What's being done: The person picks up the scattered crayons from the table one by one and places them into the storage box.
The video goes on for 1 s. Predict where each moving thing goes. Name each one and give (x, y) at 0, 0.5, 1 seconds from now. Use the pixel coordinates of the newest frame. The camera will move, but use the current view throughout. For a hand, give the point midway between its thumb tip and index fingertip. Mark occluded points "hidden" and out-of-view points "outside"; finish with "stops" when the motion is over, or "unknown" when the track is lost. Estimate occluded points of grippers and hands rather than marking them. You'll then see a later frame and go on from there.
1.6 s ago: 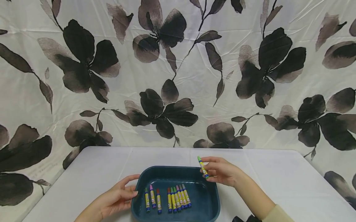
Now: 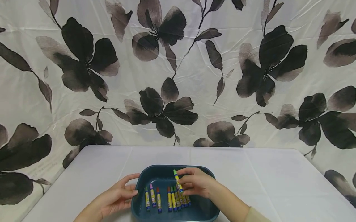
light green crayon with yellow wrapper: (178, 181) (171, 188) (171, 193)
right hand: (171, 176) (165, 183) (164, 187)

